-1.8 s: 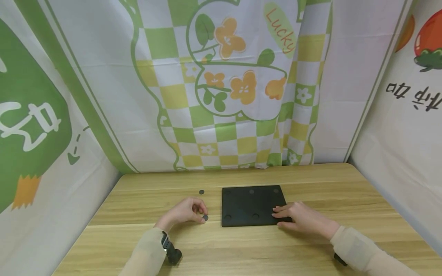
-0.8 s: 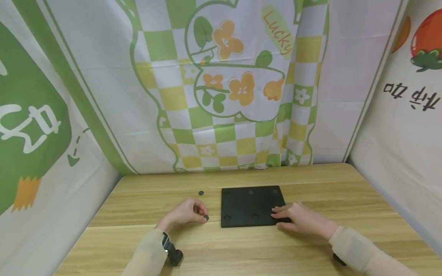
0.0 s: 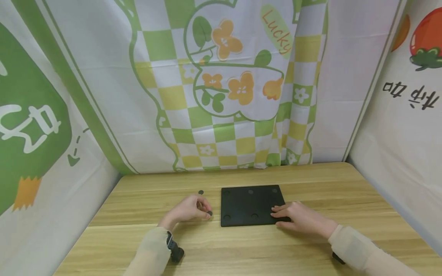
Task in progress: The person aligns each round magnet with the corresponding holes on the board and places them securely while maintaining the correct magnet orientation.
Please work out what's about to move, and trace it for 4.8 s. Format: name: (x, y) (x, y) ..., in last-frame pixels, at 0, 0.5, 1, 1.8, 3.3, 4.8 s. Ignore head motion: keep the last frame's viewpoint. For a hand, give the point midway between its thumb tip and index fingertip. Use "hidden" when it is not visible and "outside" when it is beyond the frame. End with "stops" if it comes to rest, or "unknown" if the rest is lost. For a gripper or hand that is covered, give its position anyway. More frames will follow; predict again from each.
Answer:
round dark magnet: (210, 213) (215, 212) (220, 211) (230, 212) (248, 213) (255, 215)
left hand: (205, 212) (209, 211) (215, 211) (225, 211) (242, 212) (249, 213)

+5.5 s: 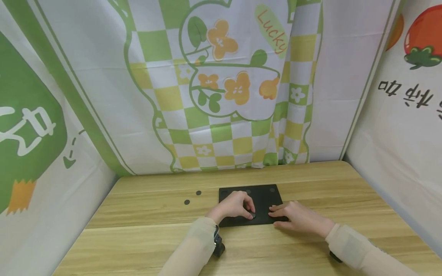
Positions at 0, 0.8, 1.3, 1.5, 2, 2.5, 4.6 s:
left hand: (246, 213) (246, 214) (246, 214) (246, 214) (244, 213) (233, 205) (194, 197)

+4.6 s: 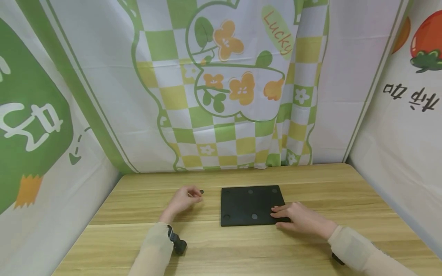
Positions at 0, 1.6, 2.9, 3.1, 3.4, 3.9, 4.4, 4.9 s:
left hand: (196, 196) (187, 198) stops

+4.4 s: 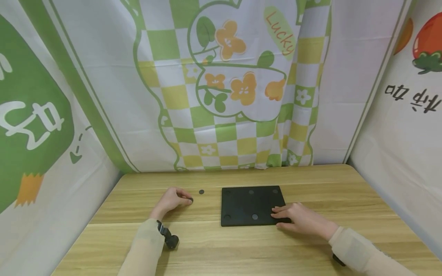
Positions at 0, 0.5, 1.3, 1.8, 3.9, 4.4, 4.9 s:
round dark magnet: (191, 200) (192, 200) (198, 201) (202, 201) (219, 206) (222, 210) (225, 212)
left hand: (186, 198) (187, 198) (194, 200) (198, 201) (214, 205) (217, 208) (219, 211)

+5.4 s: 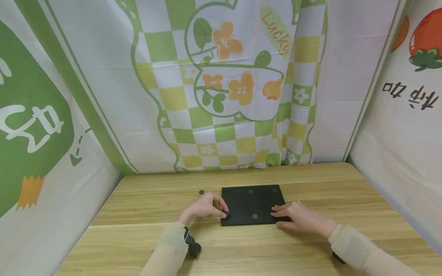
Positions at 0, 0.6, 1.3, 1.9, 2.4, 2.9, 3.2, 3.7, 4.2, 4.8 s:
left hand: (221, 212) (222, 213) (221, 215) (221, 215) (222, 215) (221, 215) (220, 213) (217, 205) (209, 199) (201, 196)

